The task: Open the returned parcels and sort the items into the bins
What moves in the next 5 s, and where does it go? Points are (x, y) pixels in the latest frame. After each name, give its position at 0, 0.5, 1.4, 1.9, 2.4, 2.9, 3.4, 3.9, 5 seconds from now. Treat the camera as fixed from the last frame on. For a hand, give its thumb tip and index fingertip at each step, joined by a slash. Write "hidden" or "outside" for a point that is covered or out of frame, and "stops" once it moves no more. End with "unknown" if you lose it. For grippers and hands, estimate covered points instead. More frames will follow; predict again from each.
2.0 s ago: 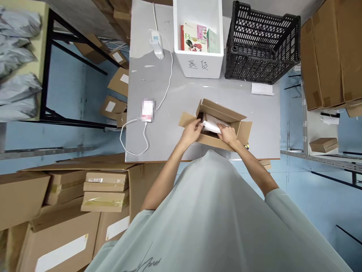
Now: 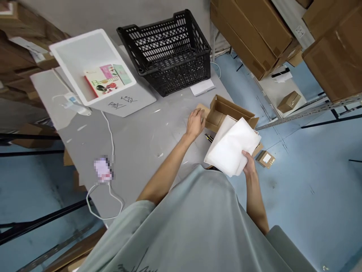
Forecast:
folded white foam sheet: (234, 147) (172, 156) (177, 137) (178, 141) (192, 133) (226, 115) (221, 121) stops
thin white foam wrap: (223, 130) (145, 156) (137, 178) (142, 175) (162, 159) (181, 143) (163, 155) (158, 168) (166, 167)
right hand: (242, 151)/(243, 146) (178, 151)/(182, 145) (173, 147)/(180, 142) (174, 148)/(182, 144) (193, 141)/(198, 141) (234, 122)/(230, 116) (185, 145)/(186, 138) (157, 166)/(166, 165) (175, 163)/(178, 155)

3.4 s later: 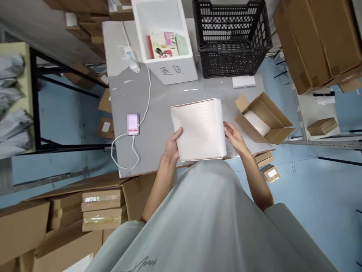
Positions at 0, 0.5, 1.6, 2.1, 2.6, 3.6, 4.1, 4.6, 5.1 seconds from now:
thin white foam wrap: (199, 130) (185, 140) (186, 143) (185, 142) (179, 142) (176, 144) (180, 145) (191, 140) (175, 142)
white picture frame with figure print: hidden hidden hidden hidden hidden hidden hidden (195, 138) (208, 136)
left hand: (183, 127)/(189, 127) (175, 139)/(176, 137) (179, 144)/(178, 143) (176, 145)/(175, 144) (165, 147)/(170, 144) (170, 144)/(171, 143) (166, 148)/(173, 145) (189, 143)/(184, 136) (164, 146)/(162, 143)
right hand: (223, 128)/(221, 123) (190, 138)/(194, 141) (196, 143)/(200, 136) (204, 139)/(204, 139) (200, 134)/(200, 136) (192, 138)/(195, 130) unknown

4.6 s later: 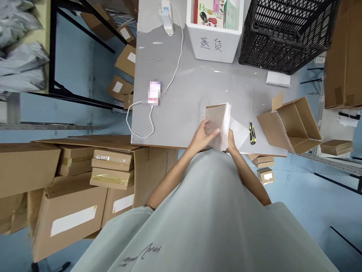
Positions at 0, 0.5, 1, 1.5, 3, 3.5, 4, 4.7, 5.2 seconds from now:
thin white foam wrap: (219, 126) (196, 123) (197, 127) (197, 127) (233, 145) (250, 137) (278, 144) (279, 124) (293, 130)
white picture frame with figure print: (216, 125) (228, 127) (222, 126) (213, 122) (207, 113) stops
left hand: (216, 129)/(209, 120) (185, 124)/(183, 121) (211, 128)/(211, 128) (203, 126)/(203, 125) (220, 144)/(223, 128) (245, 131)/(243, 125) (260, 137)/(263, 136) (235, 123)/(233, 121) (204, 127)/(199, 123)
right hand: (218, 129)/(219, 132) (232, 129)/(232, 128) (237, 123)/(230, 125) (223, 125)/(223, 126) (243, 140)/(242, 139) (249, 146)/(249, 138) (272, 144)/(268, 137) (282, 130)/(286, 132) (225, 121)/(227, 118)

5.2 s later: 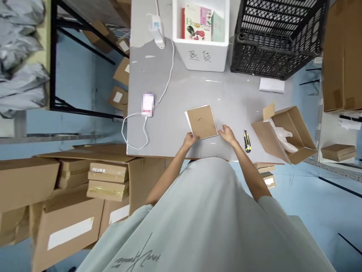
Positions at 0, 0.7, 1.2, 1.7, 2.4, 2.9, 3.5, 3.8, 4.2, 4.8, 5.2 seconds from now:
white picture frame with figure print: (202, 122) (198, 130) (206, 129) (225, 134) (252, 140) (244, 137) (243, 134) (236, 133) (222, 132) (223, 133) (230, 128)
white picture frame with green plant print: (188, 121) (184, 126) (181, 130) (196, 135) (190, 133) (187, 131) stops
left hand: (197, 136)/(193, 132) (189, 137)/(185, 141) (180, 139)/(187, 140) (181, 140)/(182, 138) (178, 141)/(177, 139) (175, 137)/(175, 137) (174, 137)/(174, 136) (174, 137)/(172, 135) (178, 137)/(176, 134) (180, 138)/(179, 134) (179, 142)/(178, 137)
right hand: (218, 130)/(220, 127) (207, 139)/(210, 139) (221, 135)/(221, 141) unknown

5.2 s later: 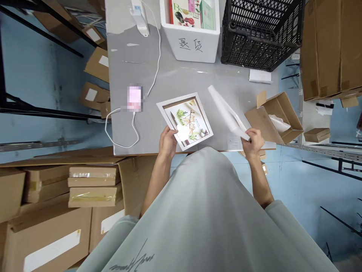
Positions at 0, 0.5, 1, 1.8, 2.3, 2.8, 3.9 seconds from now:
white picture frame with figure print: (228, 113) (247, 113) (248, 115) (247, 112) (243, 113) (242, 114) (249, 116)
white picture frame with green plant print: (186, 121) (188, 123) (192, 123) (161, 125) (158, 126) hidden (194, 131)
left hand: (179, 130)/(177, 126) (176, 122)/(176, 123) (176, 123)/(175, 123) (187, 134)/(188, 129) (184, 134)/(183, 131) unknown
right hand: (241, 131)/(246, 136) (255, 125)/(252, 127) (260, 126)/(252, 125) (257, 124)/(248, 122) (254, 124)/(245, 122) (253, 125)/(245, 123) (259, 126)/(249, 124)

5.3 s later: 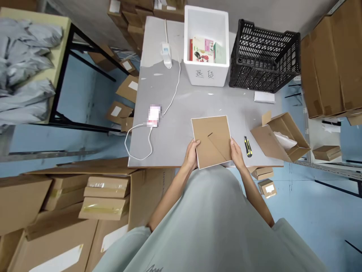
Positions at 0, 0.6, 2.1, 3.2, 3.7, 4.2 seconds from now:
white picture frame with figure print: (212, 141) (242, 95) (258, 57) (249, 61) (249, 64) (249, 64)
white picture frame with green plant print: hidden hidden (252, 75) (248, 70) (240, 67) (240, 67)
left hand: (201, 140)/(201, 140) (227, 97)/(223, 93) (245, 54)/(241, 53) (242, 62)/(240, 60) (252, 94)/(251, 91) (252, 102)/(253, 103)
right hand: (230, 141)/(224, 139) (254, 104)/(248, 105) (268, 65)/(265, 67) (258, 62)/(257, 66) (271, 98)/(272, 99) (270, 105)/(268, 104)

